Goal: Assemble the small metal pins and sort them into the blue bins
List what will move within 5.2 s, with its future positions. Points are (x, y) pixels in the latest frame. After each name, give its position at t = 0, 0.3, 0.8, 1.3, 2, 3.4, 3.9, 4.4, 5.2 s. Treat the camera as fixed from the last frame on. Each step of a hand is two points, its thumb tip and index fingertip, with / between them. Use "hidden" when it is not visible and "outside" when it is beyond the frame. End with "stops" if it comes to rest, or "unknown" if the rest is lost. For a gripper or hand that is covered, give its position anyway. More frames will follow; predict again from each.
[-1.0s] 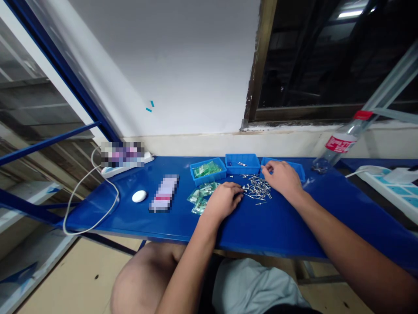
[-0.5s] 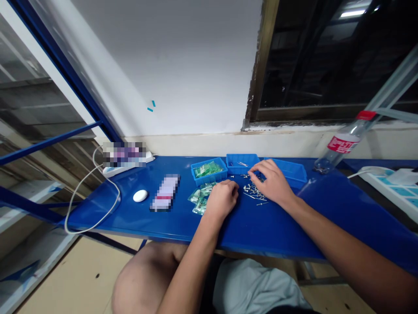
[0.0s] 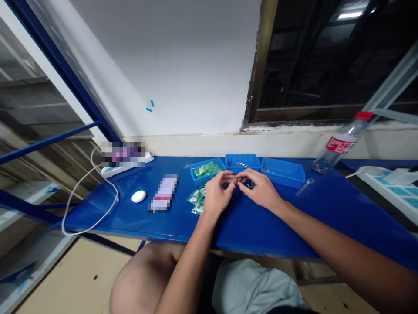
small metal pin: (236, 178) (238, 178) (235, 180) (234, 181) (234, 183) (235, 183) (238, 181) (262, 167) hidden
left hand: (237, 182)/(236, 174) (239, 182)/(237, 175) (234, 185)/(237, 180) (233, 185)/(238, 182) (232, 188)/(236, 184) (231, 189)/(236, 185) (236, 185)/(238, 177) (244, 198)/(248, 197) (234, 191)/(240, 191)
right hand: (241, 183)/(235, 180) (242, 182)/(238, 179) (238, 181)/(237, 178) (237, 186)/(235, 181) (237, 185)/(235, 181) (236, 184)/(237, 182) (242, 183)/(237, 180) (263, 169)/(263, 170) (241, 185)/(236, 185)

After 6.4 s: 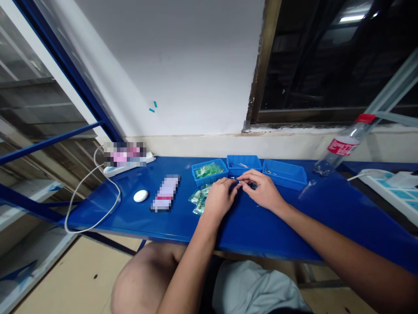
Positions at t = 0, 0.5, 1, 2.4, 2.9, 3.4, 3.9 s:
small metal pin: (238, 181) (236, 183) (237, 182) (262, 169) hidden hidden hidden
left hand: (238, 188)/(240, 184) (234, 186)/(239, 183) (239, 184)/(241, 186) (269, 214)/(272, 202) (239, 193)/(242, 193) (236, 187)/(240, 186) (238, 185)/(240, 178)
right hand: (242, 182)/(238, 180) (239, 185)/(239, 185) (242, 185)/(237, 183) (264, 169)/(265, 171) (258, 171)/(257, 171) (243, 184)/(239, 183) (244, 185)/(237, 179)

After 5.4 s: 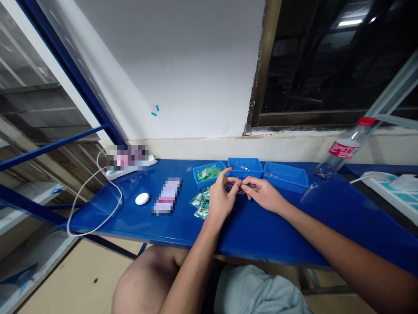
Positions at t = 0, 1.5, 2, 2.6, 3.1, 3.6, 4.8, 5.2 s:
small metal pin: (240, 182) (244, 168) hidden hidden hidden hidden hidden hidden
left hand: (240, 183)/(235, 169) (237, 193)/(241, 193) (234, 184)/(237, 183) (238, 184)/(238, 178) (236, 186)/(234, 174) (238, 189)/(239, 176) (240, 183)/(237, 172) (239, 184)/(233, 171)
right hand: (242, 187)/(240, 190) (244, 173)/(243, 177) (242, 181)/(239, 179) (241, 183)/(239, 181) (240, 185)/(241, 182) (240, 184)/(241, 183) (244, 187)/(241, 180) (242, 187)/(239, 185)

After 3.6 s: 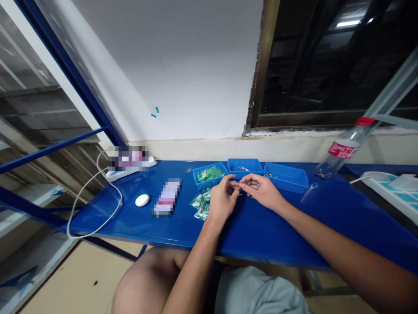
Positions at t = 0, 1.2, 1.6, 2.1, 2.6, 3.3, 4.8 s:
small metal pin: (238, 184) (241, 182) (239, 185) (240, 187) (240, 185) (244, 169) hidden
left hand: (238, 190)/(239, 177) (240, 184)/(236, 173) (238, 185)/(233, 172) (240, 193)/(242, 174) (238, 183)/(233, 173) (238, 196)/(242, 194) (242, 185)/(242, 184)
right hand: (240, 185)/(240, 184) (244, 188)/(240, 181) (242, 188)/(239, 186) (242, 188)/(244, 191) (239, 189)/(238, 192) (248, 171)/(247, 176) (243, 187)/(239, 184)

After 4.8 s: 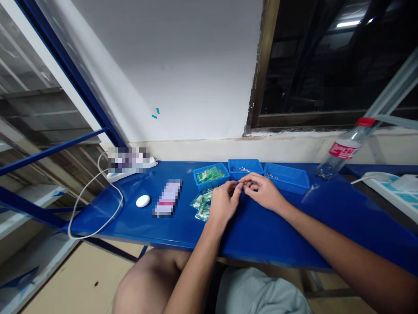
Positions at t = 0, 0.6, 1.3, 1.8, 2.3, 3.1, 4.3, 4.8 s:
small metal pin: (240, 183) (238, 186) (238, 186) (237, 186) (238, 186) (264, 168) hidden hidden
left hand: (243, 186)/(243, 185) (239, 191)/(241, 190) (240, 189)/(243, 188) (237, 190)/(240, 183) (238, 189)/(241, 187) (253, 203)/(253, 188) (238, 189)/(242, 181) (241, 185)/(243, 182)
right hand: (244, 188)/(239, 184) (239, 188)/(240, 186) (241, 188)/(240, 186) (240, 191)/(237, 187) (241, 187)/(240, 185) (265, 173)/(261, 171) (246, 185)/(242, 185) (244, 190)/(241, 181)

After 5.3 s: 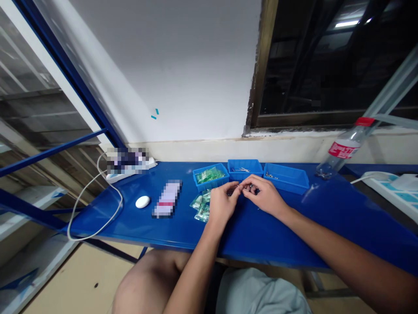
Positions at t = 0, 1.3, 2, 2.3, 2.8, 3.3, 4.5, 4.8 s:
small metal pin: (240, 185) (236, 187) (239, 185) (241, 183) (244, 170) hidden hidden hidden
left hand: (242, 187)/(243, 184) (238, 191)/(233, 171) (236, 184)/(231, 172) (239, 185)/(236, 173) (240, 197)/(241, 191) (233, 197)/(242, 192) (238, 187)/(240, 179) (238, 187)/(238, 183)
right hand: (244, 189)/(241, 188) (242, 189)/(239, 189) (240, 189)/(239, 194) (241, 187)/(242, 188) (246, 171)/(245, 178) (245, 176)/(245, 185) (240, 186)/(239, 185) (241, 187)/(239, 187)

